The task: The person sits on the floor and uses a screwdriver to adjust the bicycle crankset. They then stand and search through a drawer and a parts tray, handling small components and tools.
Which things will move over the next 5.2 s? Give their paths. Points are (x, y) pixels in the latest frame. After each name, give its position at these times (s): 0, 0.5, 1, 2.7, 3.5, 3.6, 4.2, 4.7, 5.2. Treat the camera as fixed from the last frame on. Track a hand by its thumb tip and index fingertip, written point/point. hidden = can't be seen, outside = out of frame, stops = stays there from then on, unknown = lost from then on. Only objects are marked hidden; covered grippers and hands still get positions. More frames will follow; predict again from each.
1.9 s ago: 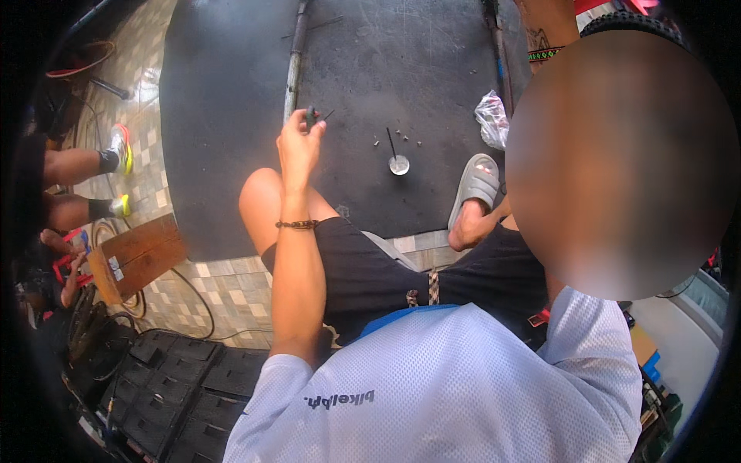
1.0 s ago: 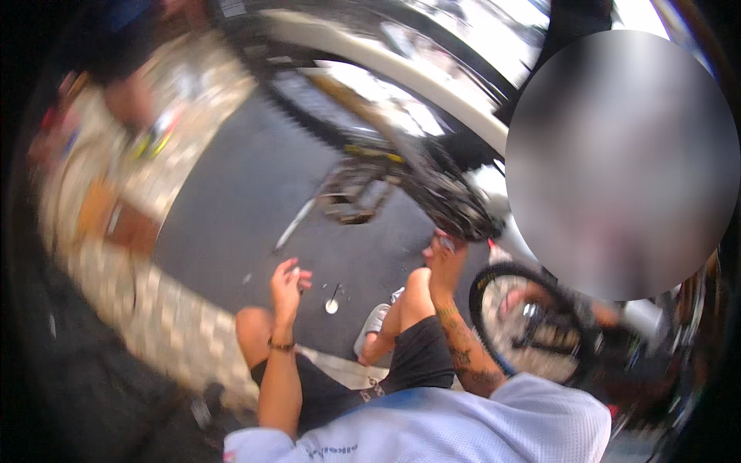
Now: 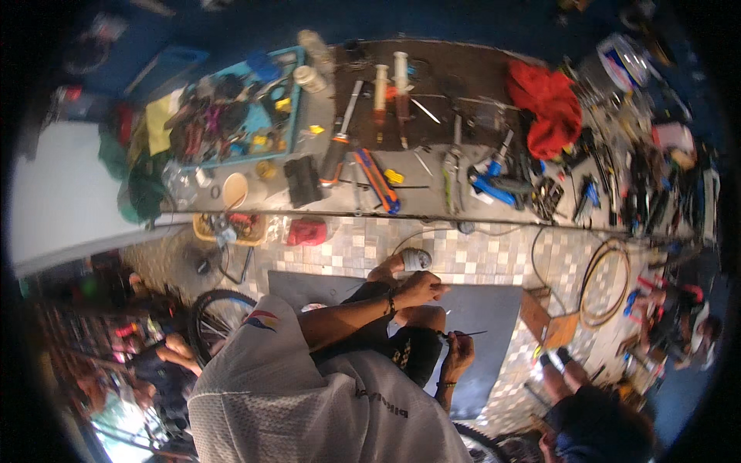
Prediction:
black and green T-handle hex wrench: (456, 337) hidden hidden (336, 244) (344, 314) (329, 327) (370, 325) (402, 353) (405, 363)
left hand: (444, 297)/(438, 294) (436, 301)/(436, 297) (388, 278)/(395, 282) (357, 231)/(362, 235) (341, 316)/(349, 312) (327, 325)/(333, 319) (363, 333)/(360, 329) (401, 353)/(400, 352) (408, 364)/(407, 363)
right hand: (451, 334)/(453, 335) (432, 313)/(435, 307) (388, 259)/(403, 276) (484, 124)/(480, 114) (365, 301)/(372, 301) (339, 304)/(345, 302) (327, 309)/(330, 308) (370, 311)/(368, 312) (382, 319)/(380, 326)

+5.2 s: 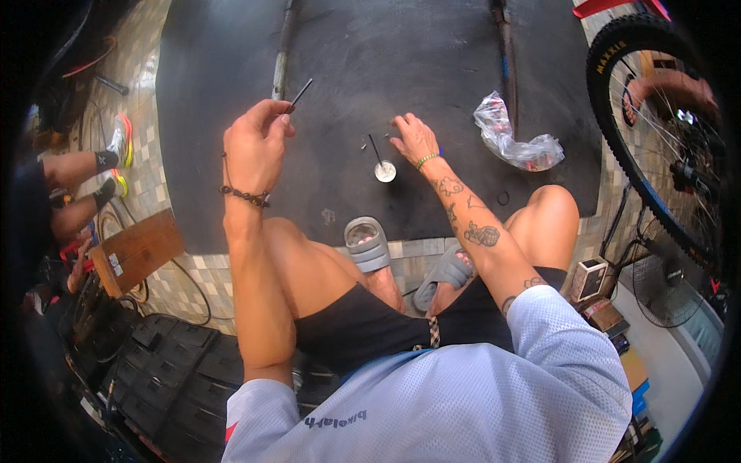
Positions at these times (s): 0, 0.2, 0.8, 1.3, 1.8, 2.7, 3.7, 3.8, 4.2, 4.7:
black and green T-handle hex wrench: (288, 108) (278, 113) (282, 116) (276, 128) (345, 114) (322, 125) (347, 117) (346, 118) (346, 118) (348, 124)
thin black grease brush: (376, 152) (376, 152) (376, 152) (376, 152) (376, 152) (376, 152) (447, 45) stops
small silver bolt: hidden hidden hidden hidden (376, 91) (342, 69) (356, 49) (353, 50) (357, 53) (356, 57)
left hand: (278, 116)/(283, 107) (272, 122)/(277, 114) (275, 127)/(280, 116) (270, 139)/(275, 127) (334, 122)/(343, 110) (327, 120)/(336, 107) (349, 105)/(357, 95) (348, 108)/(356, 98) (350, 109)/(356, 99) (355, 110)/(355, 101)
right hand: (393, 141)/(395, 125) (396, 143)/(390, 125) (396, 144)/(397, 129) (370, 144)/(363, 138) (384, 103)/(380, 88) (360, 121)/(357, 93) (474, 31)/(452, 36) stops

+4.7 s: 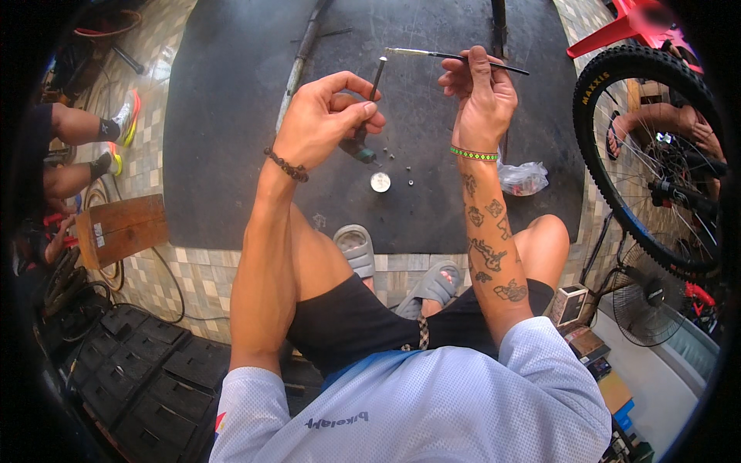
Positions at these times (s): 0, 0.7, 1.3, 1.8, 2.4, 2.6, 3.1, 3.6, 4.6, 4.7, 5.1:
black and green T-handle hex wrench: (366, 116) (368, 120) (371, 121) (370, 124) (371, 123) (371, 123) (372, 123) (369, 120) (363, 116) (361, 108) (388, 47)
thin black grease brush: (459, 58) (450, 57) (447, 60) (449, 63) (453, 69) (453, 70) (458, 74) (456, 78) (408, 175) stops
small silver bolt: (383, 59) (378, 58) (374, 58) (379, 59) (379, 60) (379, 61) (379, 61) (377, 56) (367, 59) (366, 55) outside
left hand: (375, 103)/(375, 98) (377, 107)/(372, 100) (381, 107)/(371, 101) (381, 108)/(372, 100) (382, 111)/(371, 103) (384, 111)/(372, 106) (385, 111)/(372, 106) (380, 105)/(373, 98) (369, 103)/(368, 96) (369, 98)/(366, 90) (391, 39)/(396, 25)
right hand: (480, 49)/(464, 56) (471, 49)/(455, 55) (467, 49)/(452, 55) (473, 50)/(457, 58) (474, 53)/(458, 58) (475, 54)/(459, 58) (478, 55)/(462, 60) (475, 61)/(462, 67) (416, 176)/(420, 173) (423, 158)/(425, 156) outside

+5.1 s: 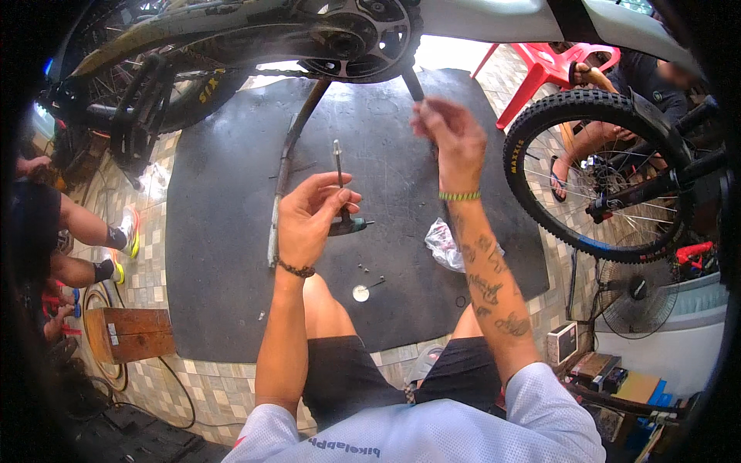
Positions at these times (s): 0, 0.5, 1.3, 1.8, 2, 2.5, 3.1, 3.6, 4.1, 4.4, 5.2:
black and green T-handle hex wrench: (343, 200) (333, 181) (338, 195) (352, 151) (334, 122) (347, 143) (363, 168) (367, 191) (360, 195) (345, 188) (359, 186)
small silver bolt: (336, 147) (347, 98) (368, 142) (448, 75) (437, 82) (429, 73) (420, 64) (411, 104) (399, 126) (374, 108) (384, 101)
left hand: (344, 195)/(345, 182) (343, 167)/(348, 147) (343, 190)/(350, 174) (349, 143)/(355, 123) (349, 81)/(350, 62) (355, 50)/(353, 35) (377, 104)/(372, 105) (377, 158)/(378, 147) (366, 181)/(367, 159) (352, 173)/(356, 156) (365, 162)/(370, 146)
right hand: (422, 115)/(422, 105) (429, 43)/(416, 36) (388, 137)/(375, 119) (454, 76)/(450, 64) (449, 79)/(443, 69) (431, 61)/(418, 51) (440, 57)/(431, 49) (427, 95)/(412, 89) (418, 114)/(404, 100) (443, 63)/(433, 52) (405, 33)/(384, 26)

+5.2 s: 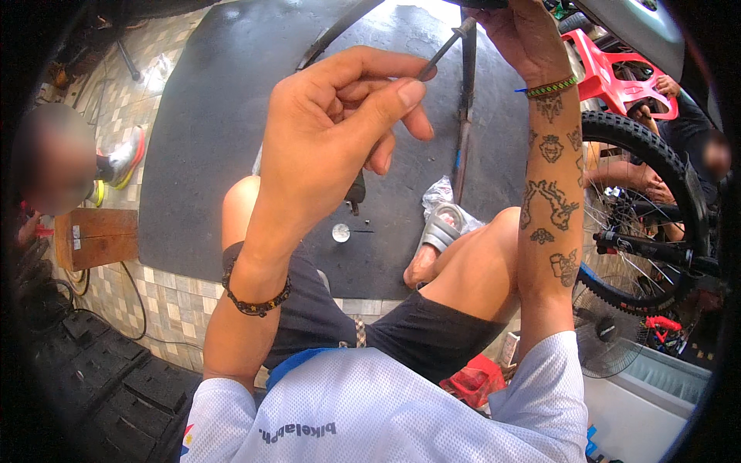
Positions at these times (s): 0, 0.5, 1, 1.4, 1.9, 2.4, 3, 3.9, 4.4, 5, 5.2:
black and green T-handle hex wrench: (394, 116) (391, 103) (386, 93) (399, 71) (399, 71) (409, 60) (403, 72) (392, 62) (402, 43) (376, 62) (372, 64)
small silver bolt: (467, 25) (466, 12) (447, 2) hidden hidden hidden hidden hidden hidden hidden hidden
left hand: (415, 88)/(424, 72) (415, 74)/(423, 56) (407, 59)/(413, 46) (419, 43)/(423, 29) (419, 40)/(420, 27) (425, 32)/(424, 21) (419, 12)/(420, 27) outside/(443, 6) outside/(493, 15) outside outside

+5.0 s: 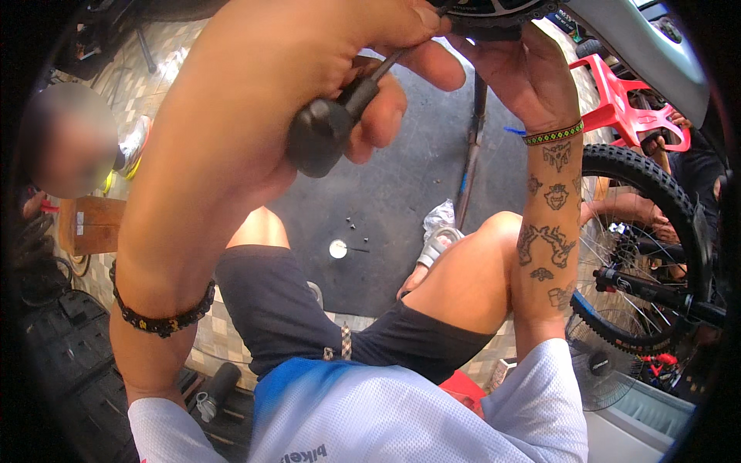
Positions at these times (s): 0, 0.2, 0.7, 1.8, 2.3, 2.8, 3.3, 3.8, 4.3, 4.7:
black and green T-handle hex wrench: (359, 98) (355, 100) (368, 100) (378, 83) (310, 55) (368, 100) (338, 120) (375, 75) (385, 59) (382, 61)
left hand: outside/(444, 17) (415, 15)/(419, 23) (427, 24)/(424, 26) outside/(473, 41) outside/(423, 33) (406, 33)/(401, 31) (350, 87)/(360, 78) (408, 43)/(419, 23) (410, 22)/(420, 8) (426, 32)/(435, 11)
right hand: (516, 13)/outside (527, 10)/outside (519, 14)/outside (531, 19)/outside (523, 21)/outside (500, 8)/outside (501, 3)/outside (511, 2)/outside (543, 36)/(524, 12) (565, 38)/(549, 12)

